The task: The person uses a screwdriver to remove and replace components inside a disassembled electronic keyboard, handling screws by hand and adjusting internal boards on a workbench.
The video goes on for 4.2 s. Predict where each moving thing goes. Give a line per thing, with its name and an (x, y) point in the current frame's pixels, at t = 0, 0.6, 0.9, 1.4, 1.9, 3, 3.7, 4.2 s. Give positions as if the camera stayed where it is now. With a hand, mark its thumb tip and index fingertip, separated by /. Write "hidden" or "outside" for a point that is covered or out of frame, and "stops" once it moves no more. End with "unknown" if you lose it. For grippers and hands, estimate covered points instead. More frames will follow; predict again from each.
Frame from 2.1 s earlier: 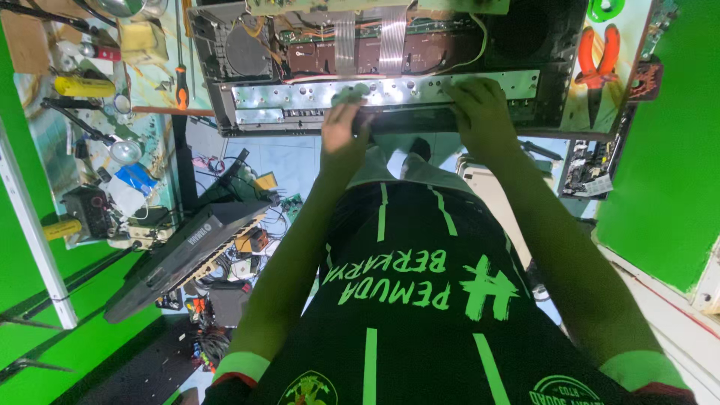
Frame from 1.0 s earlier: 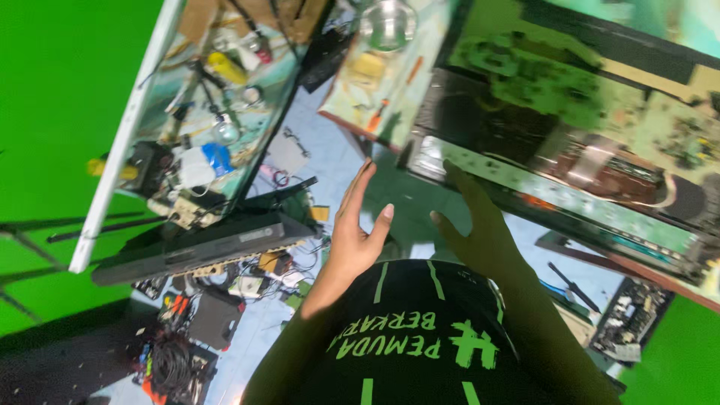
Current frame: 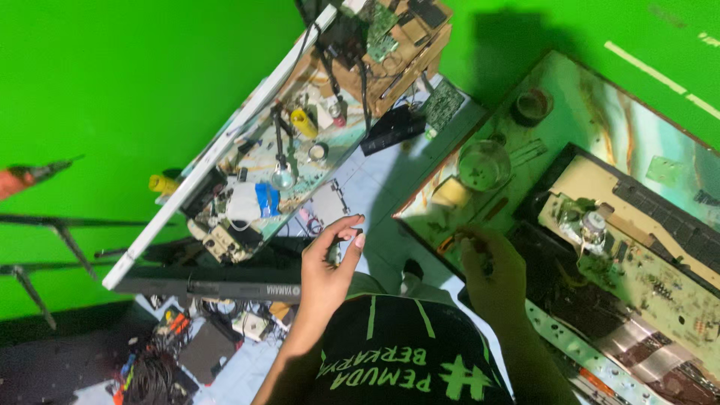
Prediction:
roll of tape: (531, 107) (531, 107) (531, 107) (531, 107) (513, 128) (559, 96) stops
left hand: (360, 238)/(356, 218) (420, 147)/(424, 138) (453, 108)/(457, 100) (490, 101)/(510, 84) (478, 136)/(526, 110) (487, 125)/(502, 121) (510, 129)/(496, 129) (571, 106)/(557, 101)
right hand: (464, 243)/(465, 229) (488, 192)/(498, 178) (491, 169)/(497, 166) (516, 141)/(521, 141) (510, 144)/(517, 148) (497, 153)/(504, 154) (508, 136)/(513, 144) (534, 102)/(552, 99)

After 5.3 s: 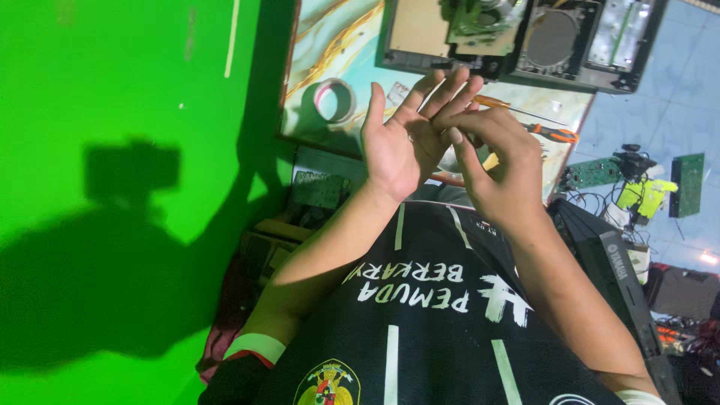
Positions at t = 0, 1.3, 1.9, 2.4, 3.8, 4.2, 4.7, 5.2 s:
left hand: (370, 79)/(439, 81) outside outside outside outside outside outside outside
right hand: (451, 139)/(447, 125) outside outside outside outside outside outside outside

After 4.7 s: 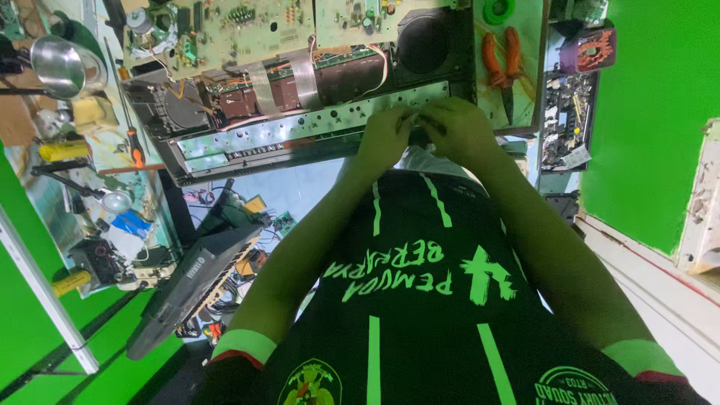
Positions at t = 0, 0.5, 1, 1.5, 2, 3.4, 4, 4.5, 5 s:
left hand: (413, 119)/(414, 114) (408, 110)/(409, 104) (409, 107)/(406, 105) (412, 105)/(408, 104) stops

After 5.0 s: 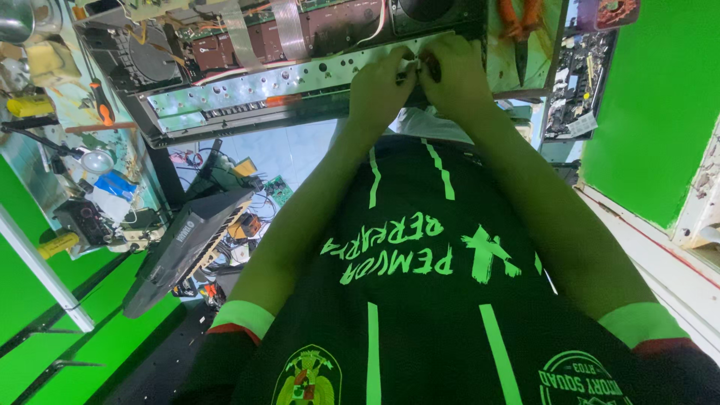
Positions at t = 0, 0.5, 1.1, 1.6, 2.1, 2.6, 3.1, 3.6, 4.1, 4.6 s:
left hand: (414, 67)/(408, 54) (415, 68)/(409, 53) (414, 65)/(407, 55) (414, 68)/(409, 55) (414, 68)/(408, 56) (415, 68)/(408, 55) (416, 67)/(409, 56) (413, 67)/(409, 57) (416, 68)/(408, 54) (367, 38)/(401, 43)

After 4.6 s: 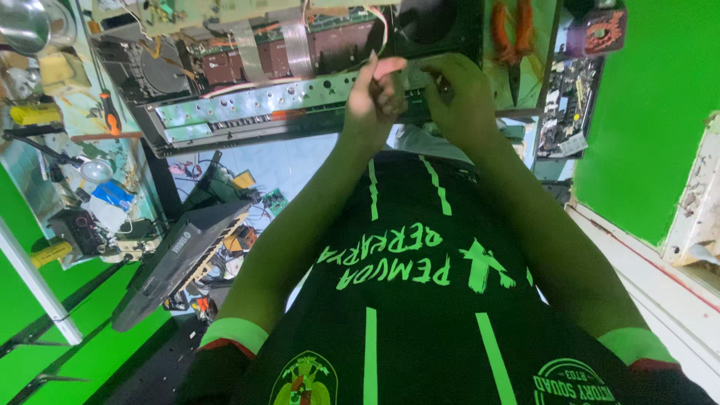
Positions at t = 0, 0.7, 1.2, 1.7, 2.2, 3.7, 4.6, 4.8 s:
small screw: hidden hidden (412, 92) (429, 86) (426, 80) (418, 72) stops
left hand: (369, 58)/(401, 63) (364, 51)/(424, 42) (394, 70)/(414, 70) (410, 91)/(407, 72) (415, 90)/(409, 66) (418, 87)/(408, 62) stops
right hand: (428, 81)/(425, 67) (395, 109)/(400, 99) (415, 103)/(420, 92) (431, 91)/(432, 78) (429, 84)/(431, 73) (428, 75)/(425, 70) stops

